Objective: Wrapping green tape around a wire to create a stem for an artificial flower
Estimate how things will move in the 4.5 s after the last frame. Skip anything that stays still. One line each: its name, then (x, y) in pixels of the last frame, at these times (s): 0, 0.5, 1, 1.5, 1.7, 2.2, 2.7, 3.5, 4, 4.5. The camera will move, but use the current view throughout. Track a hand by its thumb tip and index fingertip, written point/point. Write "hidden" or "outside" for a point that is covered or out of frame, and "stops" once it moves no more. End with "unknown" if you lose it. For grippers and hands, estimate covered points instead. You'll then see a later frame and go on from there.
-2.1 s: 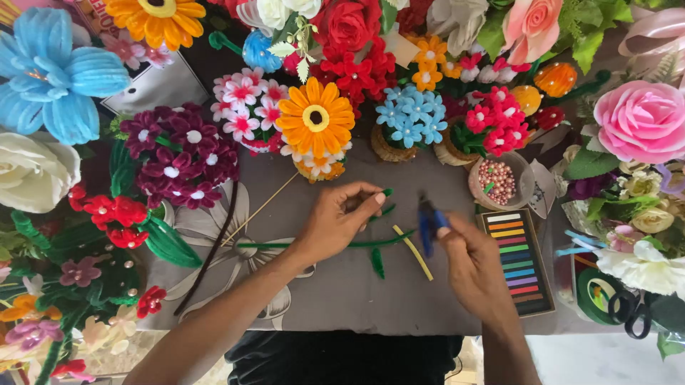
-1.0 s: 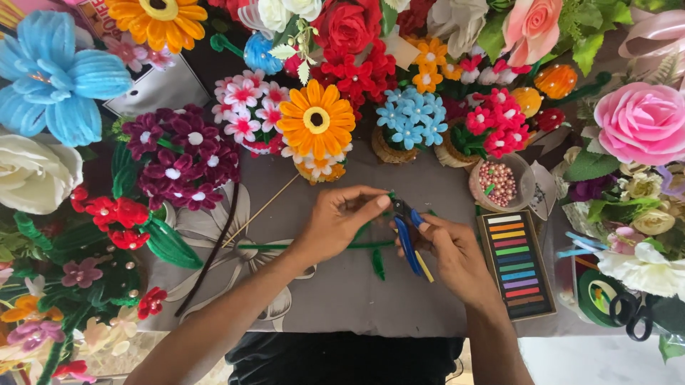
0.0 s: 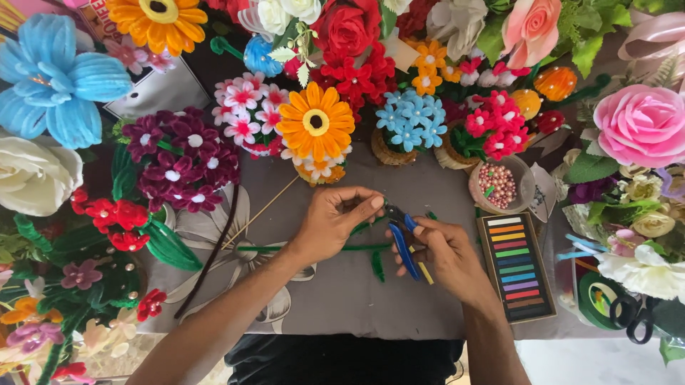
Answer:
blue-handled wire cutters: (402, 232) (406, 236) (416, 236) (430, 202) (425, 195) stops
long green pipe cleaner: (349, 248) (349, 248) (349, 248) (349, 248) (349, 248) (349, 248) (296, 233) hidden (348, 196) (354, 199)
folded green pipe cleaner leaf: (382, 204) (384, 206) (382, 201) hidden hidden hidden hidden hidden hidden (368, 218)
left hand: (380, 199)/(386, 201) (381, 201)/(386, 204) (375, 199)/(379, 208) (382, 208)/(391, 203) (387, 221)/(387, 211) (379, 215)/(379, 215) (391, 231)/(389, 230) (370, 219)/(378, 224) (376, 202)/(381, 201) (367, 203)/(370, 197)
right hand: (415, 227)/(392, 234) (414, 225)/(399, 251) (424, 227)/(404, 244) (430, 209)/(436, 185) (423, 206)/(432, 180) (422, 233)/(409, 210) (424, 232)/(416, 225) (377, 215)/(375, 206) (384, 214)/(384, 205) (381, 201)/(376, 194)

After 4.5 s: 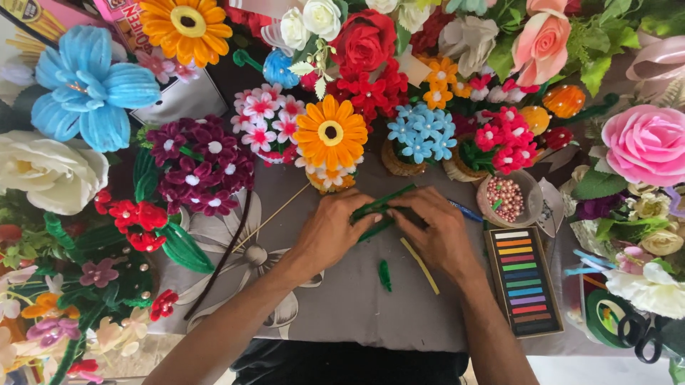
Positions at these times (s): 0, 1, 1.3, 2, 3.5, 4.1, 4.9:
long green pipe cleaner: (369, 209) (377, 213) (380, 211) (383, 212) (398, 216) stops
folded green pipe cleaner leaf: (377, 228) (389, 220) (389, 220) (391, 217) (400, 206) stops
left hand: (376, 212)/(379, 207) (386, 221)/(384, 231) (387, 222)/(385, 230) (387, 224)/(378, 234) (387, 214)/(393, 210) (393, 220)/(397, 217) (392, 218)/(397, 216)
right hand: (390, 211)/(386, 205) (398, 224)/(395, 215) (398, 222)/(394, 215) (414, 217)/(410, 215) (406, 205)/(403, 203) (415, 198)/(413, 196) (409, 204)/(408, 198)

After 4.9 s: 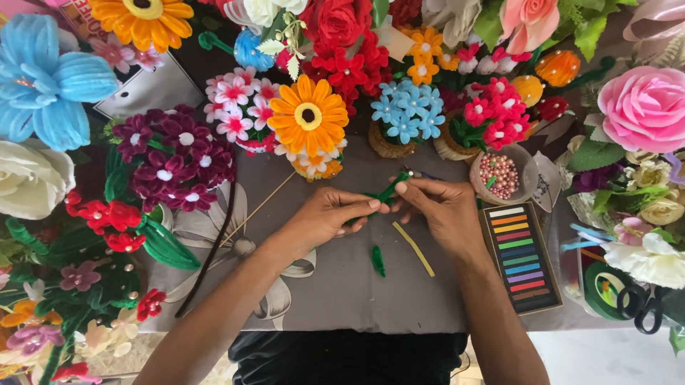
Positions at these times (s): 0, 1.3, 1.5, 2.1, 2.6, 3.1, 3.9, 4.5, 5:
blue-handled wire cutters: (425, 178) (425, 178) (425, 178) (425, 178) (425, 178) (425, 178) (427, 221) (405, 220) (402, 223)
long green pipe cleaner: (377, 203) (368, 205) (370, 206) (373, 200) (366, 193) (365, 193) (366, 188) (369, 191) (369, 197)
folded green pipe cleaner leaf: (391, 189) (396, 186) (399, 185) (397, 188) (395, 184) (404, 194) (385, 196) (365, 236) (365, 236)
left hand: (379, 203)/(386, 200) (372, 193)/(377, 196) (374, 200)/(375, 202) (365, 208)/(372, 207) (357, 202)/(364, 201) (364, 209)/(373, 208) (363, 194)/(365, 201) (366, 197)/(371, 201) (368, 201)/(372, 206)
right hand: (398, 186)/(396, 181) (420, 169)/(417, 172) (424, 166)/(423, 170) (421, 169)/(421, 171) (423, 164)/(419, 171) (416, 219)/(448, 183) (424, 245)/(441, 220) (409, 244)/(414, 221) (407, 244)/(407, 223)

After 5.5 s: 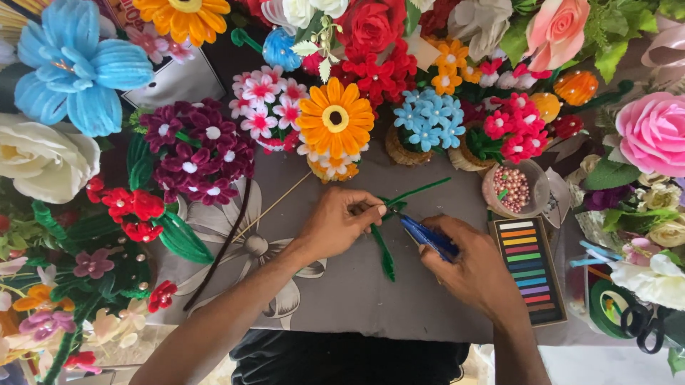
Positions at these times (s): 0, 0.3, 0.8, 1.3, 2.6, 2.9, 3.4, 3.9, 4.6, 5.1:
blue-handled wire cutters: (422, 233) (420, 234) (420, 229) (432, 215) (433, 250) stops
long green pipe cleaner: (383, 204) (381, 203) (305, 266) (339, 254) (390, 223) (387, 225) (384, 233) (380, 246) (376, 251) (373, 261)
left hand: (386, 208)/(387, 216) (385, 208)/(386, 216) (385, 200)/(388, 207) (384, 200)/(395, 205) (387, 198)/(400, 193) (399, 199)/(404, 192) (398, 207)/(399, 198) (403, 223)/(407, 215) (403, 232)/(406, 225) (402, 241)/(407, 239)
right hand: (426, 249)/(418, 234) (410, 239)/(418, 238) (414, 237)/(418, 232) (421, 233)/(453, 206) (389, 239)/(391, 261) (388, 237)/(389, 256) (388, 241)/(387, 257) (407, 215)/(404, 206) (404, 217)/(401, 214) (404, 227)/(400, 225)

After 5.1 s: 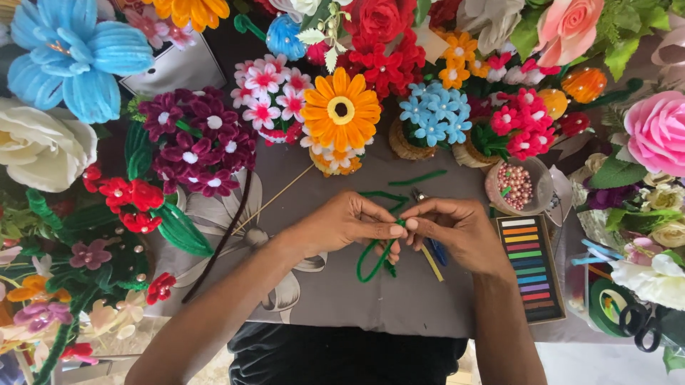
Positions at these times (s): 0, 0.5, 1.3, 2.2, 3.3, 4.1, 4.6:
long green pipe cleaner: (375, 257) (369, 266) (388, 212) (400, 203) (405, 200) (408, 200) (413, 196)
left hand: (405, 237)/(409, 236) (398, 242)/(402, 246) (393, 224)/(398, 211) (390, 207)/(396, 209) (387, 203)/(385, 226) (390, 203)/(390, 225) (386, 187)/(390, 198)
right hand: (407, 223)/(403, 221) (405, 236)/(402, 234) (417, 204)/(411, 204) (425, 197)/(418, 200) (438, 188)/(434, 188) (441, 191)/(438, 189) (455, 200)/(456, 195)

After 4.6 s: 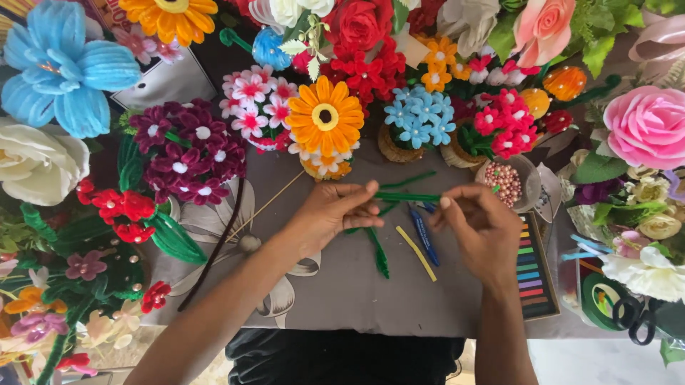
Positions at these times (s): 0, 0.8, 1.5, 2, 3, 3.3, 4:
blue-handled wire cutters: (424, 225) (419, 212) (401, 224) (402, 225) (411, 232) (409, 231) (431, 224)
long green pipe cleaner: (401, 197) (379, 191) (382, 194) (382, 194) (388, 198) (387, 200) (346, 195)
left hand: (374, 189)/(379, 200) (382, 199)/(384, 202) (383, 197)/(391, 193) (382, 198)/(393, 187) (384, 199)/(392, 197) (385, 201)/(389, 198) (371, 196)/(372, 193)
right hand: (442, 199)/(443, 194) (414, 232)/(442, 207) (422, 231)/(394, 229) (422, 226)/(393, 230) (420, 228)/(403, 251) (417, 229)/(403, 249) (450, 226)/(435, 241)

